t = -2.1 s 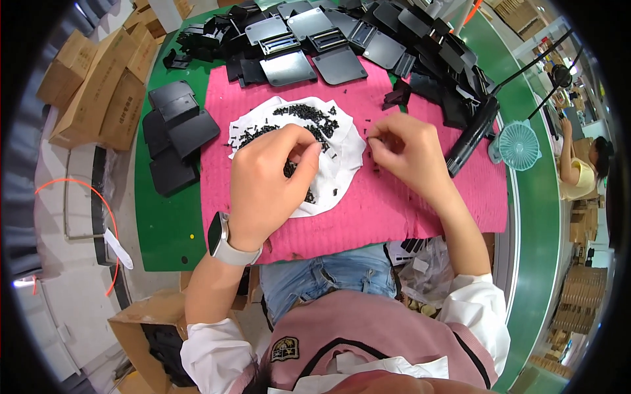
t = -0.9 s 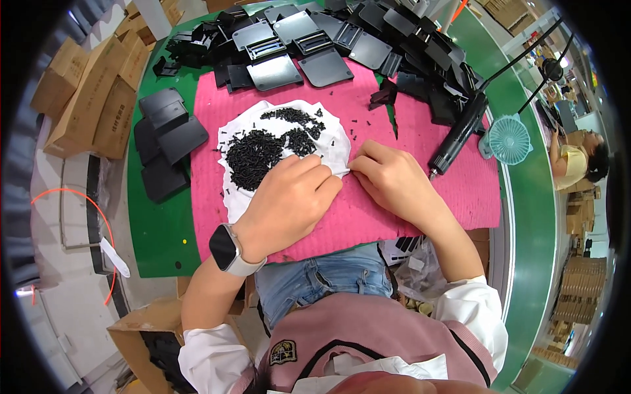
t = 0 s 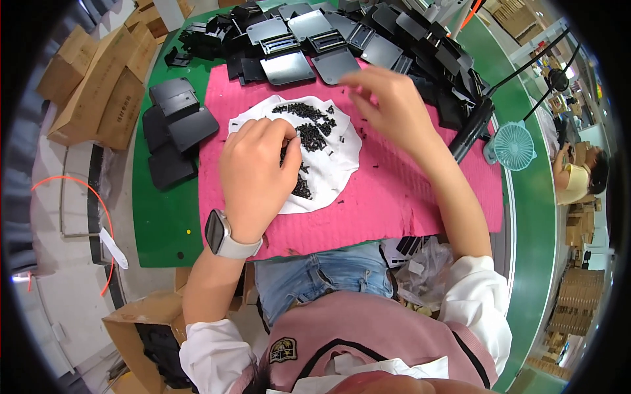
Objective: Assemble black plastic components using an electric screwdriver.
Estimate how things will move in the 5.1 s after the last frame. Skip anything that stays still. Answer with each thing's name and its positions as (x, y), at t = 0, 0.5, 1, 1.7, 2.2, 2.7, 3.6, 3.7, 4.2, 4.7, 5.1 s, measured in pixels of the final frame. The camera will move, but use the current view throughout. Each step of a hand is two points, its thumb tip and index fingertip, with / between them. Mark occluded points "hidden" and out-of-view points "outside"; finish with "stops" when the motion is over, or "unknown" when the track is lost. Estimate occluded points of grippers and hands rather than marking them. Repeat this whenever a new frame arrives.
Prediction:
black hinged plastic stand: (324, 42) (327, 38) (273, 115) (287, 125) (319, 150) (321, 151) (413, 90) (421, 99) (441, 107) (418, 135) (377, 178)
small black plastic cover: (423, 88) (423, 88) (423, 88) (421, 86) (339, 142) (343, 141) (425, 67) (437, 75) (463, 85) (425, 123) (385, 174)
left hand: (291, 142)/(285, 142) (301, 136)/(290, 133) (263, 115)/(264, 95) (278, 120)/(280, 108) (310, 137)/(320, 127) (309, 143)/(321, 128) (322, 184)/(330, 164) (336, 208)/(341, 195) (362, 172)/(367, 161) (321, 120)/(318, 120) (338, 127)/(335, 130)
right hand: (352, 93)/(348, 74) (321, 58)/(348, 29) (296, 170)/(299, 97) (417, 88)/(416, 77) (369, 157)/(352, 145) (369, 161)/(358, 150) (427, 105)/(431, 84) (440, 105)/(445, 82) (450, 116)/(464, 93) (434, 150)/(440, 131) (438, 145)/(448, 131)

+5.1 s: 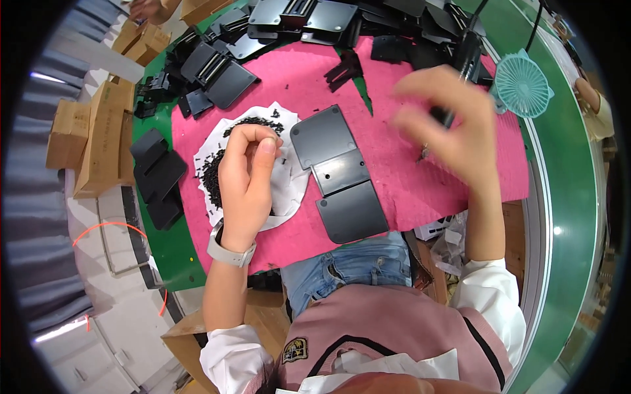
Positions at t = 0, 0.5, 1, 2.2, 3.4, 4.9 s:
black electric screwdriver: (461, 71) (434, 79) (470, 157) (435, 133) (448, 93) (457, 126)
left hand: (273, 138)/(276, 140) (307, 183)/(307, 179) (325, 187)/(320, 182) (327, 181)/(319, 176) (325, 179)/(318, 185) (309, 167)/(320, 173)
right hand: (405, 117)/(415, 95) (426, 68)/(434, 49) unknown

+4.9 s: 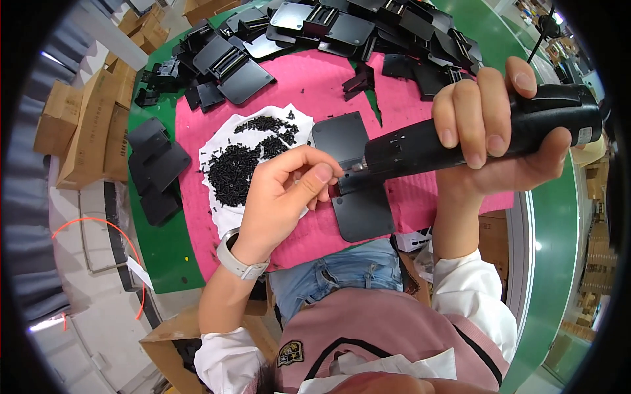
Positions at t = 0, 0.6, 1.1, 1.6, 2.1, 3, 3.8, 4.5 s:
black electric screwdriver: (473, 133) (469, 138) (463, 117) (439, 99) (436, 116) (459, 94) stops
black hinged plastic stand: (353, 177) (353, 177) (353, 177) (350, 183) (351, 194) (322, 188) (215, 215) hidden
small black plastic cover: (355, 175) (355, 175) (355, 175) (345, 178) (338, 182) (322, 190) (213, 226) hidden
left hand: (327, 165)/(335, 172) (339, 184)/(338, 180) (330, 163)/(315, 150) (338, 179)/(324, 160) (339, 176)/(324, 159) (275, 140)/(270, 117) (199, 209)/(197, 177) (164, 362)/(165, 357)
right hand: (568, 161)/(526, 78) (557, 160)/(513, 84) (504, 126)/(421, 62) (353, 176)/(353, 109) (374, 141)/(350, 96) (334, 147)/(325, 121) (331, 97)/(294, 140) (328, 34)/(320, 3)

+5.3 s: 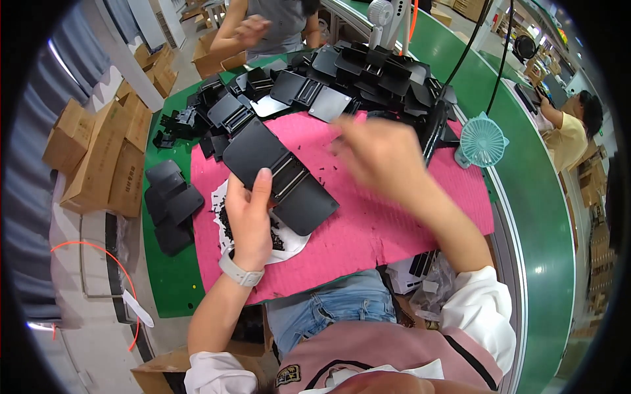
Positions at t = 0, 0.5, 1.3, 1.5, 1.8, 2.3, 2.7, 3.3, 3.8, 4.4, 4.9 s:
black electric screwdriver: (434, 133) (434, 133) (434, 133) (434, 133) (434, 133) (434, 133) (434, 133) (427, 152) (415, 134) (420, 136) (409, 152)
black hinged plastic stand: (283, 177) (298, 188) (303, 193) (298, 197) (302, 200) (301, 201) (331, 209) stops
small black plastic cover: hidden (376, 118) (361, 135) (307, 195) (309, 192) (308, 196) (332, 201) stops
left hand: (263, 169)/(265, 156) (271, 172)/(283, 166) (282, 175)/(291, 166) (283, 177)/(292, 166) (290, 181)/(299, 170) (289, 180)/(298, 168) (260, 195)/(251, 185) (248, 194)/(245, 194) (271, 189)/(279, 184) (320, 202)/(327, 207) (320, 212)/(320, 212)
right hand: (341, 149)/(345, 126) (377, 123)/(383, 114) (363, 155)/(355, 140) (332, 202)/(314, 189) (329, 200)/(313, 186) (323, 207)/(311, 191) (346, 213)/(339, 195) (427, 115)/(446, 113) (412, 114)/(398, 111) (473, 105)/(424, 72) (455, 118)/(417, 92)

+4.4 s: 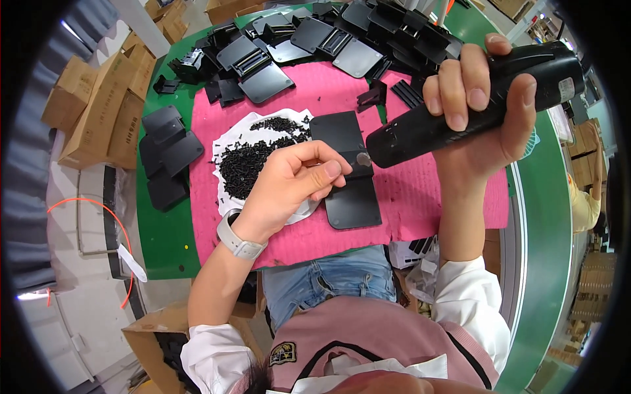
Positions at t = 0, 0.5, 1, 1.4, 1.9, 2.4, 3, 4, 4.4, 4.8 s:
black electric screwdriver: (473, 108) (457, 123) (442, 122) (444, 105) (407, 92) (386, 98) (455, 120) (453, 127) (462, 93) (458, 86)
left hand: (338, 163)/(344, 171) (336, 175)/(335, 176) (337, 183)/(334, 176) (318, 154)/(308, 147) (328, 162)/(315, 154) (329, 164)/(316, 157) (296, 143)/(304, 137) (347, 199)/(335, 150) (337, 186)/(326, 150) (336, 184)/(327, 152)
right hand: (538, 91)/(491, 38) (519, 99)/(482, 57) (509, 84)/(469, 50) (441, 99)/(408, 55) (333, 124)/(348, 92) (336, 125)/(340, 94) (527, 104)/(487, 64) (510, 103)/(473, 66) (447, 95)/(422, 69) (405, 93)/(405, 82)

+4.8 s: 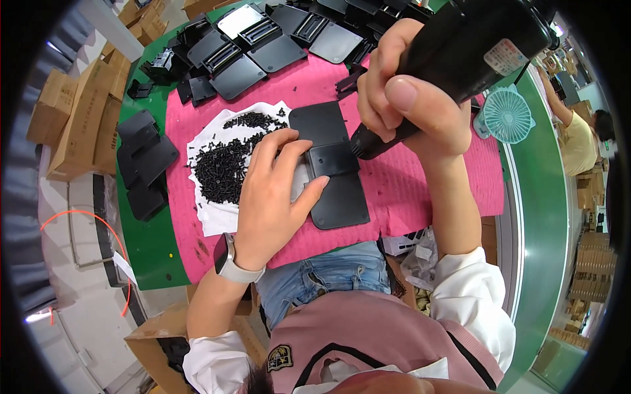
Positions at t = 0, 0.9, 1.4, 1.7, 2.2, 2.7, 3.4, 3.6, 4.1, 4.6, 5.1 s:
black electric screwdriver: (454, 69) (443, 71) (476, 68) (404, 83) (443, 86) stops
black hinged plastic stand: (330, 164) (330, 164) (335, 162) (320, 161) (312, 92) (163, 174) hidden hidden hidden hidden hidden
black hinged plastic stand: (260, 33) (260, 33) (260, 33) (260, 33) (260, 33) (260, 33) (252, 32) (254, 31) (150, 144) (160, 144) (200, 165)
small black plastic cover: (332, 160) (332, 161) (344, 155) (330, 140) (302, 113) (172, 181) hidden hidden hidden hidden hidden
small black plastic cover: (201, 89) (201, 89) (201, 89) (201, 89) (201, 89) (201, 89) (201, 89) (201, 89) (206, 76) (210, 66) (220, 151)
left hand: (318, 180)/(306, 147) (318, 182)/(305, 148) (320, 173)/(341, 136) (325, 172)/(351, 159) (308, 137)/(284, 83) (151, 184)/(137, 139) (134, 356)/(132, 357) (100, 297)/(97, 293) (142, 144)/(148, 125) (146, 145)/(157, 129) (189, 162)/(204, 140)
right hand: (385, 79)/(386, 65) (384, 89)/(378, 73) (443, 79)/(388, 30) (384, 83)/(391, 47) (362, 118)/(338, 69) (370, 132)/(301, 130) (281, 55)/(241, 30) (284, 44)/(261, 16) (193, 166)/(179, 130) (212, 64)/(216, 61) (236, 166)/(219, 153)

